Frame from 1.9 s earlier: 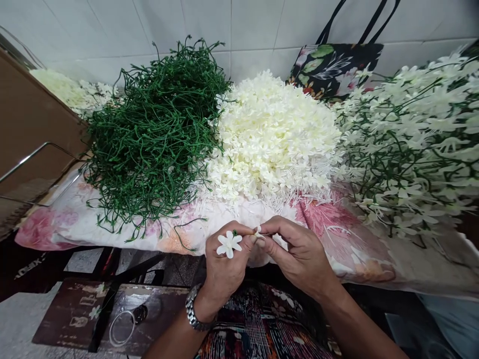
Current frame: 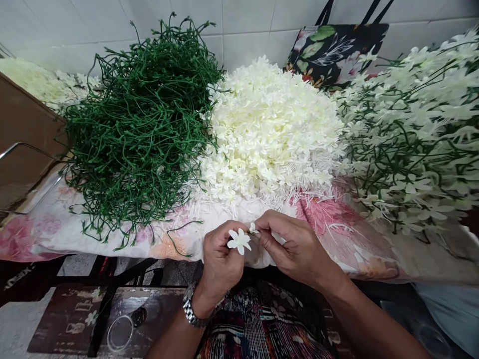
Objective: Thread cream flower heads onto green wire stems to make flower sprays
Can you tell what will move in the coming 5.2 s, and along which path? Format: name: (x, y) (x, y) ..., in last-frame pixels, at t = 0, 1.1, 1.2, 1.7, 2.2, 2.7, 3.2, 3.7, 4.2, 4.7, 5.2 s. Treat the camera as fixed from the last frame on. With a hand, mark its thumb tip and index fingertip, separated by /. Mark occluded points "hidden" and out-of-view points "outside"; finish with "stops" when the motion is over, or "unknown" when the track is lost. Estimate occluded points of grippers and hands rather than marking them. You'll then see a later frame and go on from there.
green stem with cream flowers: (244, 237) (238, 232) (238, 233) (239, 230) (236, 226) (220, 232) (231, 240) (242, 230) (245, 232) (245, 237) (246, 237)
left hand: (239, 241)/(250, 241) (242, 229)/(244, 232) (244, 231)/(245, 234) (244, 235)/(247, 241) (240, 232)/(242, 234) (241, 222)/(241, 234) (243, 225)/(250, 230) (248, 221)/(257, 228) (252, 224)/(261, 230) (255, 224)/(261, 231) (259, 225)/(264, 238)
right hand: (262, 230)/(256, 239) (270, 234)/(259, 235) (266, 235)/(255, 238) (260, 230)/(251, 236) (254, 226)/(247, 233) (258, 226)/(242, 229) (263, 224)/(261, 230) (267, 217)/(263, 226) (270, 220)/(265, 228) (273, 224)/(274, 227) (275, 227)/(274, 233)

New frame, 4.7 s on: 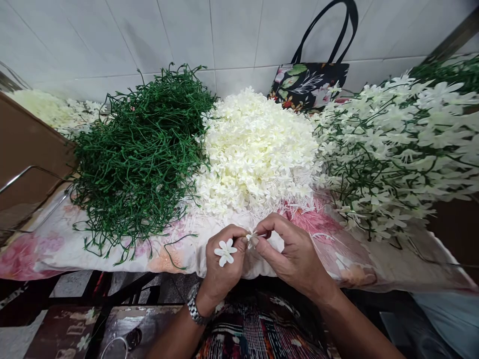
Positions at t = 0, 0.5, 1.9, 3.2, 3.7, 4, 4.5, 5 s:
green stem with cream flowers: (234, 248) (235, 248) (244, 241) outside hidden hidden hidden hidden
green wire stem: (168, 244) (168, 244) (168, 244) (168, 244) (183, 237) (184, 242) (210, 242) (209, 230)
left hand: (244, 236)/(249, 242) (247, 237)/(251, 248) (247, 241)/(254, 249) (182, 242)/(186, 228) (173, 245)/(185, 237) (173, 244)/(184, 245) (202, 242)/(211, 248) (204, 214)/(214, 214)
right hand: (258, 235)/(259, 239) (260, 239)/(259, 243) (265, 236)/(263, 244) outside unknown

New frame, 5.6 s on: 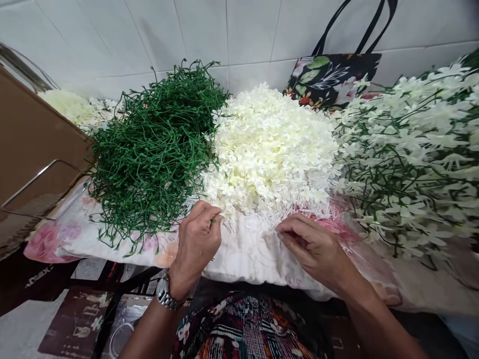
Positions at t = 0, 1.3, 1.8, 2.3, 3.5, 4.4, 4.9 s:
green wire stem: (215, 218) (236, 249) (234, 249) (233, 250) (260, 255) (257, 252) (254, 251)
cream flower head: (220, 217) (255, 248) (253, 248) (255, 247) (270, 249) (263, 247) (260, 246)
left hand: (216, 216)/(225, 218) (262, 249)/(255, 244) (265, 252)/(257, 248) (261, 249)/(257, 249) (259, 249)/(259, 255) (256, 251)/(259, 259) (254, 251)/(258, 260)
right hand: (285, 233)/(279, 237) (263, 248)/(260, 250) (264, 254)/(256, 255) (262, 252)/(256, 246) (276, 250)/(276, 257) (269, 249)/(267, 254) (265, 248)/(262, 255)

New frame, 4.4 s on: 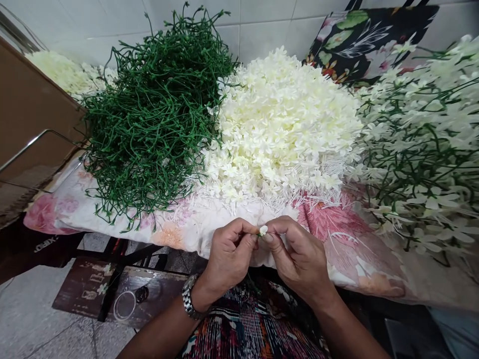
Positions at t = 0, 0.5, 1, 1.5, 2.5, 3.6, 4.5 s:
green wire stem: (256, 235) (254, 235) (252, 241) (258, 240) (257, 234) (255, 237) (246, 240)
cream flower head: (263, 230) (259, 229) (259, 233) (264, 237) (263, 233) (259, 238) (247, 217)
left hand: (255, 234)/(257, 243) (252, 234)/(256, 243) (255, 234)/(254, 240) (255, 237)/(259, 243) (253, 235)/(259, 246) (253, 238)/(255, 244) (249, 220)/(235, 216)
right hand: (270, 233)/(267, 238) (265, 232)/(262, 239) (263, 238)/(262, 232) (275, 238)/(269, 243) (270, 234)/(265, 242) (270, 238)/(262, 243) (266, 259)/(260, 244)

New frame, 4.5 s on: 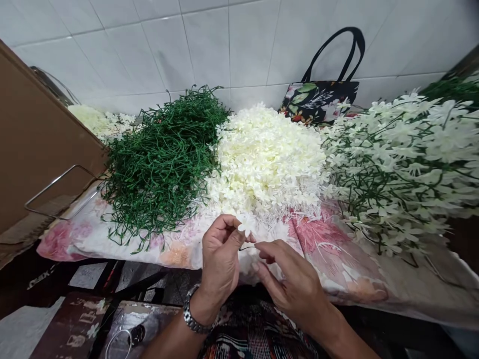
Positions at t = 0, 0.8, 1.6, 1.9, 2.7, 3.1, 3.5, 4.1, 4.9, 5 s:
green wire stem: (246, 247) (232, 267) (210, 228) (206, 228) (226, 240) (227, 239) (229, 239) (250, 250) (252, 255) (254, 257)
cream flower head: (245, 227) (223, 257) (197, 226) (195, 230) (221, 231) (223, 231) (227, 231) (246, 248) (244, 263) (246, 267)
cream flower head: hidden hidden hidden (224, 220) (245, 240) (246, 240) (250, 240) (262, 242) (266, 251) (266, 258)
left hand: (247, 229)/(237, 228) (248, 269)/(241, 271) (220, 223)/(216, 228) (223, 227)/(220, 225) (245, 237)/(235, 240) (247, 237)/(238, 240) (250, 236)/(243, 240) (258, 249)/(259, 250) (255, 253)/(270, 254) (254, 257)/(271, 257)
right hand: (263, 264)/(257, 251) (241, 296)/(245, 302) (251, 218)/(250, 223) (248, 216)/(249, 225) (295, 235)/(288, 237) (289, 237)/(281, 246) (281, 247)/(276, 251) (272, 245)/(263, 237) (278, 252)/(271, 256) (276, 255)/(269, 260)

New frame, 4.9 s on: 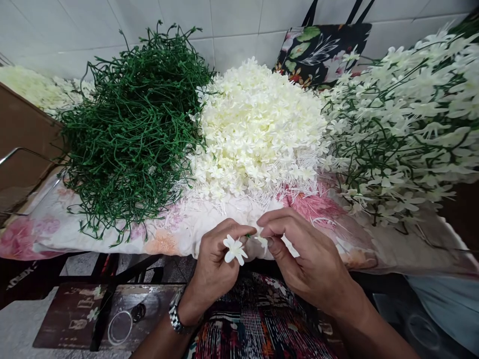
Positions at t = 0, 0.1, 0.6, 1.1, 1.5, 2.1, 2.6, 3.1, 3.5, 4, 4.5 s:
green wire stem: (243, 240) (246, 241) (248, 255) (246, 251) (242, 241) (246, 241) (240, 251) (240, 250) (226, 228) (219, 222) (211, 217)
cream flower head: (234, 249) (237, 253) (251, 267) (250, 257) (236, 246) (242, 250) (247, 253) (249, 250) (217, 234) (209, 226) (203, 224)
cream flower head: (259, 235) (258, 243) (256, 248) (254, 244) (250, 232) (251, 235) (251, 237) (246, 231) (236, 229) (224, 222) (217, 212)
left hand: (246, 237)/(263, 237) (246, 241)/(264, 241) (241, 249)/(252, 262) (241, 247)/(248, 259) (241, 241)/(247, 251) (238, 247)/(250, 251) (234, 250)/(245, 253) (233, 249)/(237, 253) (229, 229)/(230, 240) (223, 223)/(220, 234) (211, 217)/(212, 225)
right hand: (272, 235)/(264, 242) (269, 239)/(262, 246) (265, 241)/(258, 249) (259, 237)/(255, 243) (258, 234)/(250, 225) (260, 233)/(252, 235) (257, 231)/(252, 239) (255, 228)/(246, 237) (244, 223)/(235, 232) (232, 215)/(225, 226) (223, 210)/(217, 219)

